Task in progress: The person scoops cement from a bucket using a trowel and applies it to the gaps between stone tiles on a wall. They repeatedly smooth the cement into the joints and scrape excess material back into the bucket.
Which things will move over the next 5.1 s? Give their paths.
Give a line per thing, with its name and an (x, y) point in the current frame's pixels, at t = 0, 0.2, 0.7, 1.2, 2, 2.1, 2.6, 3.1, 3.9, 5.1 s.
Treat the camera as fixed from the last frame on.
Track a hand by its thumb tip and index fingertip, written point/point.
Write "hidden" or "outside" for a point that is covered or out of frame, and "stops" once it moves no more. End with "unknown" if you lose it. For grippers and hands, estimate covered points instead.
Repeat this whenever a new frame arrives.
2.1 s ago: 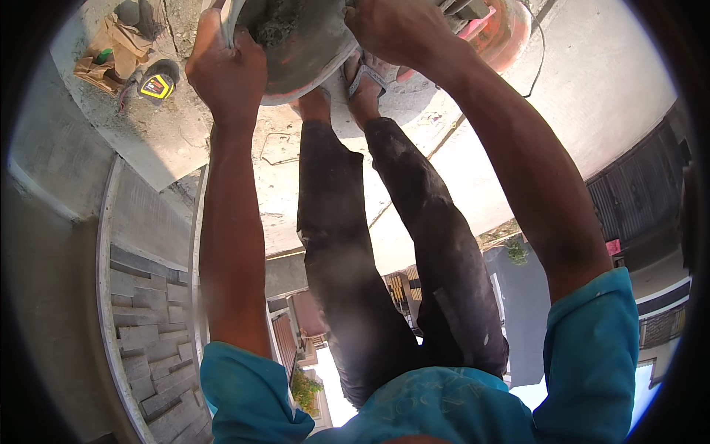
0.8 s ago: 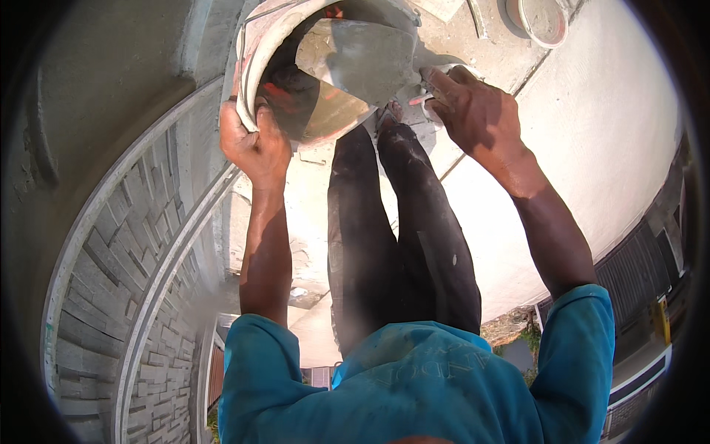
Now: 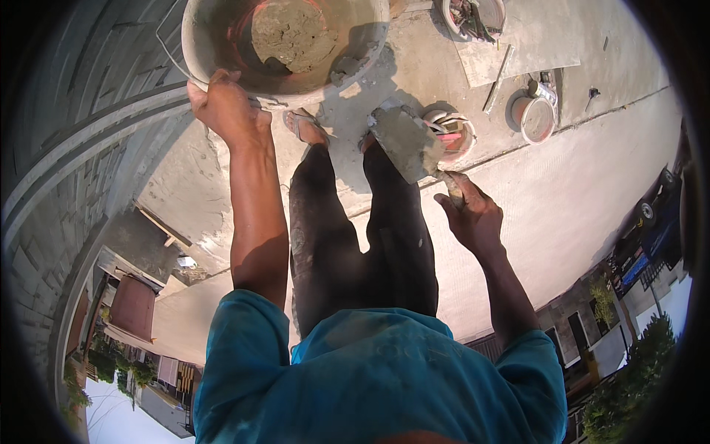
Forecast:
cement bucket: (286, 36) (260, 61) (251, 77) (305, 79) (362, 71) (361, 70) (350, 74) (356, 71) (376, 77) (357, 65)
wooden-handled trowel: (416, 150) (436, 100) (432, 163) (366, 119) (381, 83) (379, 82) (364, 88) (350, 79) (364, 93) (398, 72)
left hand: (233, 71)/(219, 63) (238, 89)/(226, 80) (232, 107)/(221, 98) (271, 103)/(266, 97) (306, 110)/(299, 106) (306, 109)/(301, 108) (300, 98)/(296, 90) (303, 91)/(298, 86) (320, 91)/(317, 84) (306, 45)/(290, 38)
right hand: (444, 194)/(448, 167) (423, 173)/(439, 152) (449, 183)/(448, 168) (420, 149)/(413, 130) (424, 114)/(422, 108) (423, 113)/(421, 108) (417, 98)/(415, 84) (385, 106)/(383, 92) (398, 121)/(396, 109) (388, 115)/(395, 108)

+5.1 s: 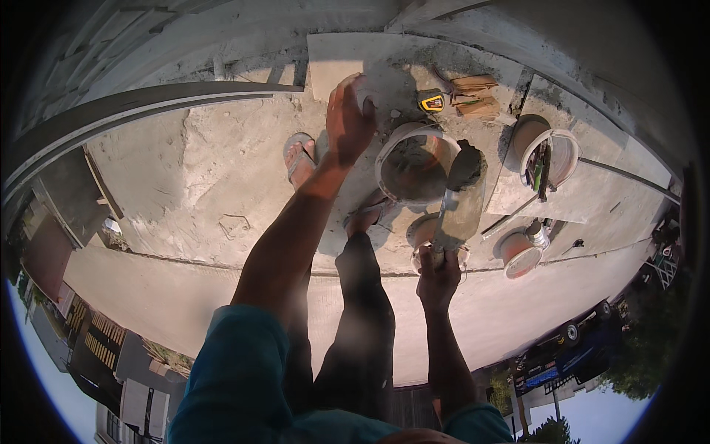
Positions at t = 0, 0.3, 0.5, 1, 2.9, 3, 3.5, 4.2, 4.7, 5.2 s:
wooden-handled trowel: (459, 205) (432, 212) (439, 224) (419, 200) (387, 40) (384, 42) (369, 45) (360, 41) (376, 33) (318, 36)
left hand: (378, 99)/(364, 74) (372, 36)/(379, 6) (350, 49)/(328, 25) (391, 135)/(379, 125) (239, 273)/(238, 263) (239, 273)/(239, 263) (246, 271)/(246, 261) (248, 275)/(247, 268) stops
right hand: (421, 251)/(431, 244) (401, 252)/(414, 242) (409, 252)/(423, 249) (413, 236)/(422, 233) (346, 68)/(362, 65) (346, 69)/(361, 66) (342, 91)/(361, 78) (344, 82)/(360, 72) (344, 63)/(354, 63) (304, 57)/(283, 68)

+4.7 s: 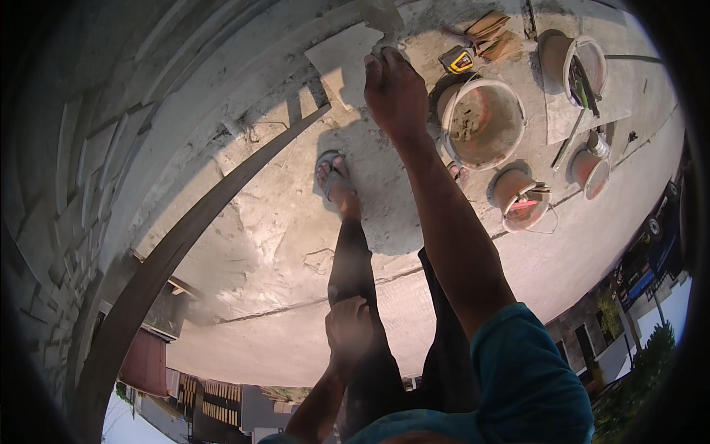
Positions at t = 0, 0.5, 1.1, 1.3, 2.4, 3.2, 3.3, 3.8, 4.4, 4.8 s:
wooden-handled trowel: (382, 20) (328, 49) (421, 128) (456, 167) (507, 71) (428, 15) (415, 6) outside (492, 137) (478, 137)
left hand: (365, 308)/(363, 303) (367, 309)/(364, 302) (354, 262)/(341, 248) (373, 82)/(352, 36) outside (312, 112)/(293, 109) (303, 110)/(285, 108) (258, 118)/(239, 116) (311, 35)/(286, 33) (477, 4)/outside
right hand: (369, 66)/(376, 60) (326, 78)/(308, 100) (423, 175)/(404, 190) (460, 210)/(442, 222) (510, 122)/(493, 124) (419, 95)/(421, 80) (408, 74)/(414, 65) (397, 64)/(406, 60) (503, 169)/(502, 164) (582, 196)/(580, 190)

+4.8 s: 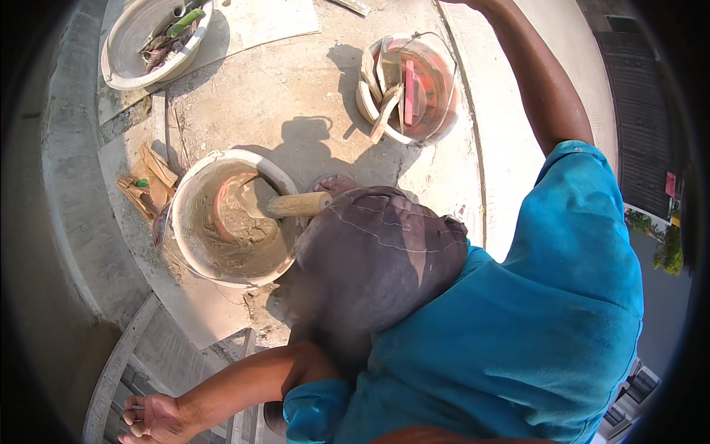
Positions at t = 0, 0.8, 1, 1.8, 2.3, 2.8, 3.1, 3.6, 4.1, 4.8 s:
metal putty knife: hidden hidden hidden (186, 15) (186, 15) (186, 15) (186, 15) (142, 6) (176, 364) (131, 358)
rusty brown hammer: (162, 47) (162, 47) (162, 47) (162, 47) (195, 35) (219, 58) stops
left hand: (124, 431)/(120, 432) (75, 294)/(64, 298) (104, 217)/(85, 202) (248, 365)/(235, 360) (264, 378)/(244, 367) (264, 375)/(243, 357) (278, 379)/(255, 362) (260, 362)/(249, 350) (186, 377)/(170, 343) (173, 353)/(162, 327)
right hand: outside (441, 43)/(429, 17) (347, 24)/(333, 7) (214, 30)/(217, 22) (248, 21)/(245, 22) outside outside unknown

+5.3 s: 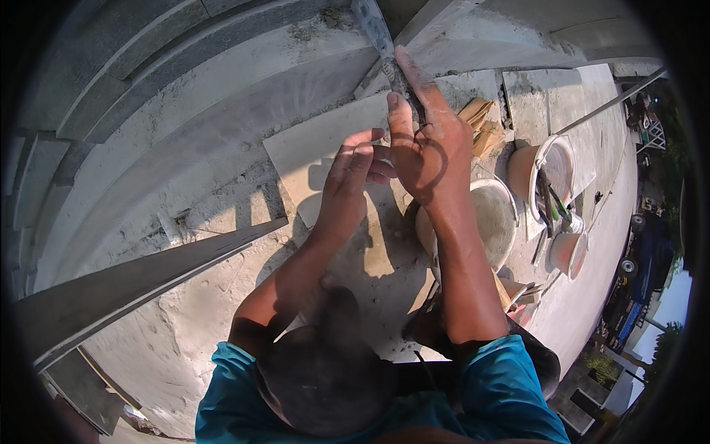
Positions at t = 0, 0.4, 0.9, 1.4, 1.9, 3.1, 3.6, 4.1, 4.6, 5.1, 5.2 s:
metal putty knife: (385, 50) (401, 40) (396, 38) (371, 55) (378, 52) outside outside hidden hidden hidden hidden
left hand: (364, 141)/(379, 132) (366, 145)/(380, 138) (351, 150)/(368, 140) (349, 155)/(366, 145) (354, 156)/(371, 152) (357, 162)/(372, 159) (362, 161)/(374, 155) (359, 160)/(375, 155) (363, 161)/(381, 159) (369, 165)/(389, 161) (366, 168)/(385, 163)
right hand: (395, 98)/(402, 57) (413, 94)/(420, 58) (403, 97)/(415, 60) (373, 96)/(386, 65) (388, 103)/(396, 69) (422, 76)/(453, 26) (491, 101)/(510, 49) (565, 19)/outside (599, 11)/outside unknown

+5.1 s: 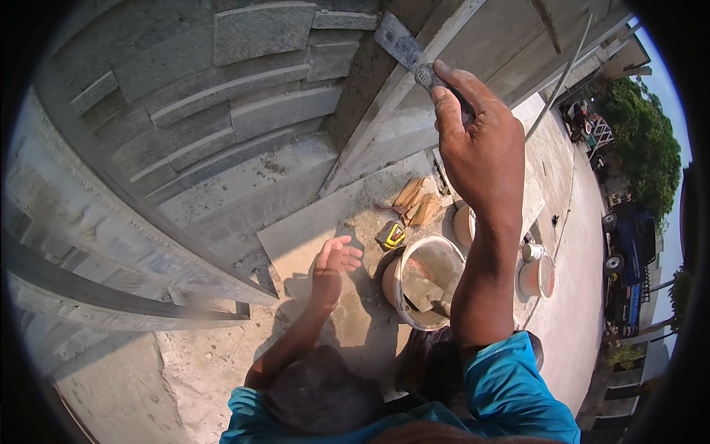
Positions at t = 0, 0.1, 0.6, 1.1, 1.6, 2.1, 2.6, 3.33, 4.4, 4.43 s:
metal putty knife: (408, 55) (416, 60) outside outside outside outside outside hidden hidden hidden
left hand: (335, 243)/(349, 239) (333, 245)/(347, 241) (331, 245)/(343, 241) (327, 245)/(338, 240) (344, 274)/(354, 270) (365, 366)/(371, 346) (362, 353)/(361, 333) (413, 405)/(421, 377) (397, 377)/(400, 361) (395, 378)/(399, 362)
right hand: (441, 91)/(445, 71) (449, 95)/(450, 77) (502, 28)/(501, 11) (450, 51)/(462, 30) outside outside outside unknown

